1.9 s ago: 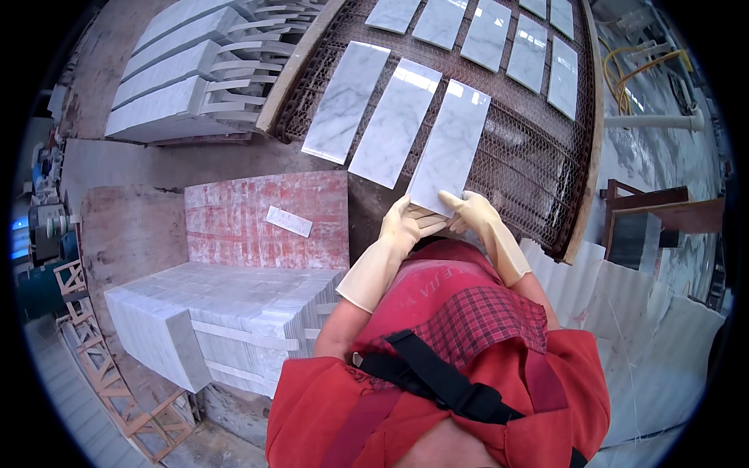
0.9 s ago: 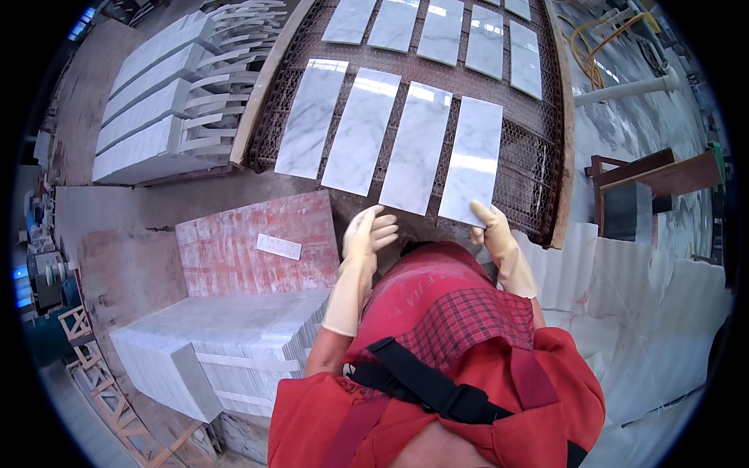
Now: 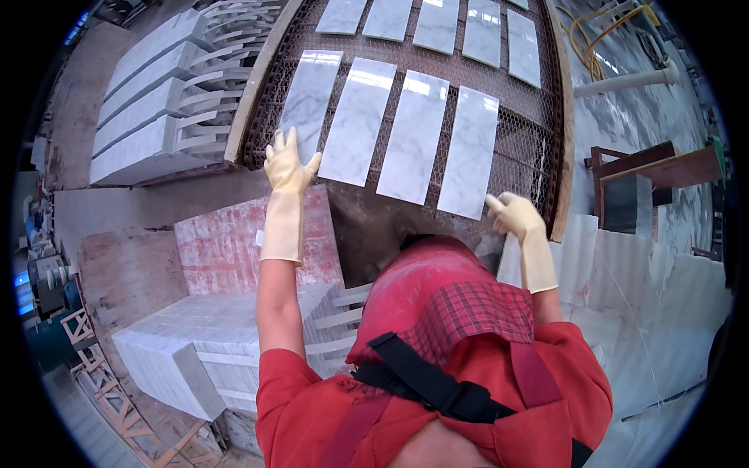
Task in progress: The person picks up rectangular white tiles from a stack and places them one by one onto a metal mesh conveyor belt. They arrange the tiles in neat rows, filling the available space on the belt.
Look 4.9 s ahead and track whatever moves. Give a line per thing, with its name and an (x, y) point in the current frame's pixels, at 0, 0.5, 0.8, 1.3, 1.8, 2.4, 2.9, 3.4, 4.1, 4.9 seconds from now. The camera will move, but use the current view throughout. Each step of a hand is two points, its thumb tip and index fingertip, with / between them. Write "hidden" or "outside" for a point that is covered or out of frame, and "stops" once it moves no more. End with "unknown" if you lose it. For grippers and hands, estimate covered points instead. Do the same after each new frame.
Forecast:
thin bunch of white marble tiles: hidden hidden hidden hidden hidden hidden hidden (197, 390) (209, 379) (305, 313)
left hand: (317, 158)/(292, 129) (314, 159)/(290, 131) (317, 158)/(293, 129) (317, 160)/(300, 141) (329, 262)/(309, 252) (276, 374)/(259, 378) (264, 382)/(253, 390) (262, 384)/(252, 391) (264, 384)/(253, 391) (295, 326)/(305, 304)
right hand: (486, 198)/(492, 212) (474, 201)/(473, 209) (469, 197)/(468, 202) (415, 181)/(414, 184) (354, 234)/(355, 234) (279, 352)/(276, 343) (204, 393)/(189, 397) (203, 386)/(189, 394) (213, 377)/(206, 372) (296, 338)/(305, 314)

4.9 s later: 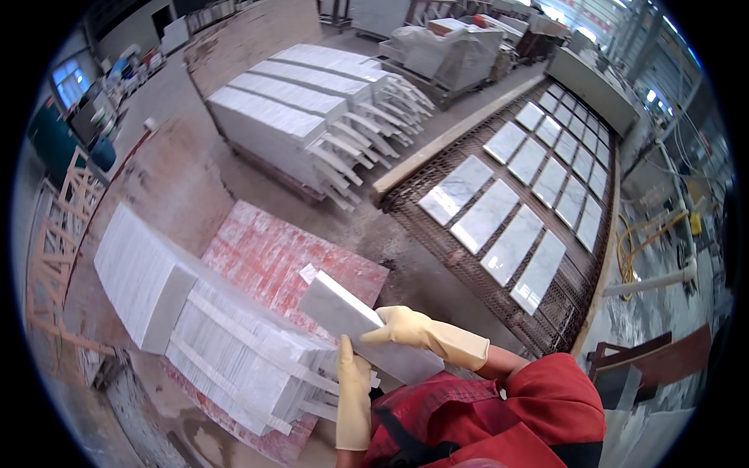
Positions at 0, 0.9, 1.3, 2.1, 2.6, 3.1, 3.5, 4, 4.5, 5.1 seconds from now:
thin bunch of white marble tiles: (365, 331) (419, 304) (410, 301) (418, 306) (407, 289) (320, 337) (271, 382) (267, 379) (265, 372) (264, 380)
left hand: (340, 338)/(353, 331) (397, 294)/(407, 288) (393, 291)/(399, 285) (393, 297)/(402, 289) (395, 293)/(395, 283) (297, 344)/(299, 336) (260, 392)/(260, 385) (262, 390)/(260, 386) (259, 389)/(265, 382) (267, 442)/(264, 423)
right hand: (364, 336)/(371, 329) (565, 269)/(555, 277) (571, 282)/(561, 287) (533, 286)/(523, 284) (431, 329)/(419, 321) (363, 336)/(360, 325) (369, 344)/(365, 343) (380, 333)/(377, 333) (388, 335)/(384, 336) (355, 353)/(352, 356)

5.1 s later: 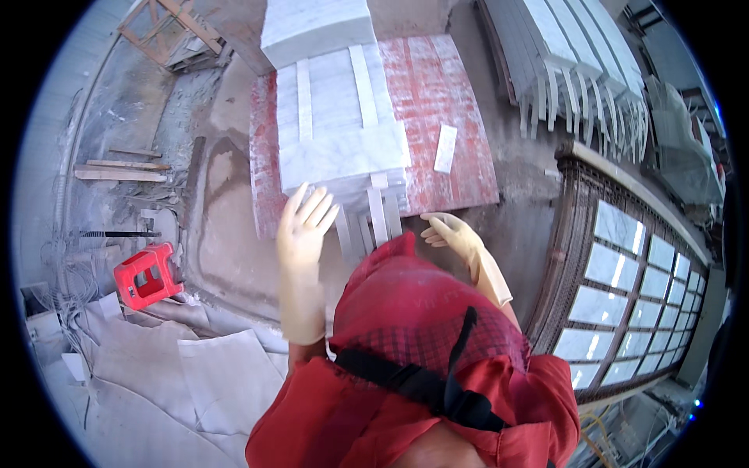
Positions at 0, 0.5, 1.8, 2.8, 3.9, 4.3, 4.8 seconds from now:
bunch of white marble tiles: hidden hidden (312, 43) (308, 57) (334, 159) (330, 155) (333, 143)
left hand: (287, 202)/(303, 185) (257, 116)/(259, 115) (269, 38)/(273, 40) (262, 61)/(266, 58) (276, 196)/(302, 208) (281, 193)/(302, 204) (259, 120)/(250, 117)
right hand: (432, 218)/(425, 218) (421, 112)/(413, 109) (350, 52)/(374, 34) (345, 62)/(361, 33) (332, 102)/(356, 109) (351, 79)/(359, 80) (372, 48)/(386, 38)

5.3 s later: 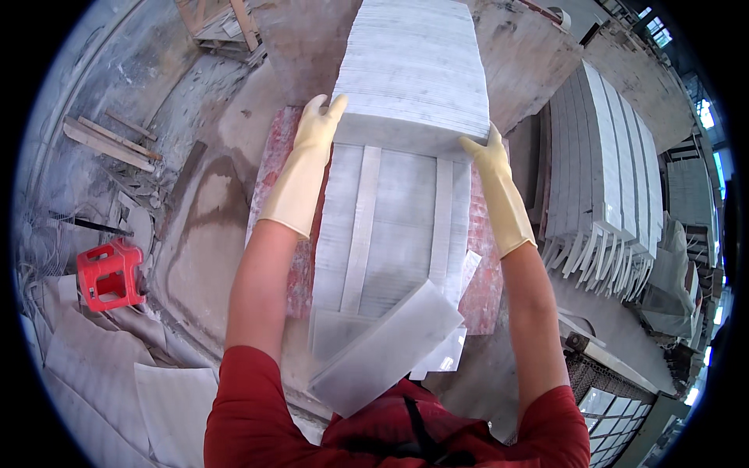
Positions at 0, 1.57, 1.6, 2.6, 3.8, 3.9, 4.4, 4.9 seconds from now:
bunch of white marble tiles: (410, 131) (386, 155) (389, 154) (504, 416) (517, 447) stops
left hand: (344, 100)/(325, 98) (325, 119)/(337, 117) (323, 119)/(332, 116) (500, 380)/(487, 376) (498, 412)/(491, 414) (500, 414)/(493, 417) (510, 427)/(506, 430) (505, 422)/(502, 422)
right hand: (460, 141)/(490, 121) (447, 181)/(462, 159) (449, 187)/(464, 165) (537, 428)/(533, 419) outside/(550, 465) outside (508, 458)/(490, 457) (502, 457)/(486, 455)

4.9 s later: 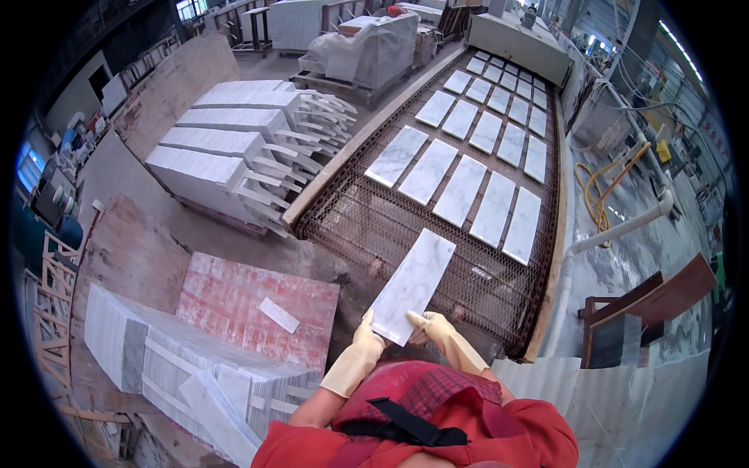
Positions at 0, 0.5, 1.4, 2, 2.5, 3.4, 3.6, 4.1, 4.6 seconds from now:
bunch of white marble tiles: (412, 287) (399, 283) (398, 296) (419, 274) (420, 274) (424, 271) (421, 271) (415, 275) (404, 273)
white marble tile: hidden (423, 287) (428, 282) (356, 226) (341, 229) (346, 230) (349, 222) stops
white marble tile: hidden hidden hidden hidden hidden hidden hidden (421, 275) (437, 276)
left hand: (368, 308)/(379, 306) (373, 308)/(381, 310) (379, 305)/(388, 309) (378, 307)/(387, 310) (382, 309)/(391, 312) (390, 308)/(395, 308) (384, 303)/(393, 306) (380, 303)/(390, 304) (382, 303)/(388, 310)
right hand: (409, 312)/(409, 328) (427, 313)/(420, 319) (432, 301)/(426, 298) (353, 240)/(349, 239) (332, 252)/(327, 252) (345, 257)/(338, 260) (360, 265)/(353, 266) (429, 304)/(426, 309) (439, 300)/(431, 307)

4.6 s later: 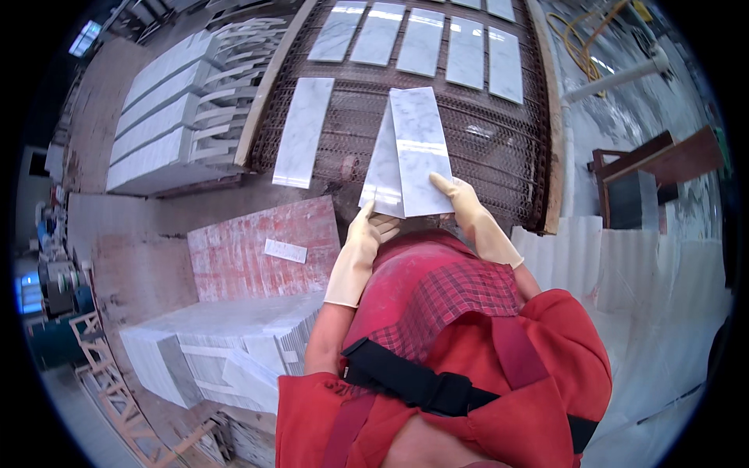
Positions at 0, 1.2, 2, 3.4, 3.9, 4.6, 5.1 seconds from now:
bunch of white marble tiles: (386, 158) (398, 142) (402, 144) (401, 129) stops
white marble tile: (421, 151) (498, 151) stops
left hand: (372, 200)/(383, 204) (415, 182)/(392, 148) (374, 154)/(350, 122) (419, 167)/(402, 134) (416, 164)/(400, 128) (413, 177)/(393, 148) (409, 183)/(396, 150)
right hand: (433, 178)/(428, 188) (513, 202)/(511, 195) (468, 187)/(460, 181) (438, 178)/(432, 174) (444, 157)/(433, 157) (460, 133)/(457, 130) (483, 145)/(481, 135)

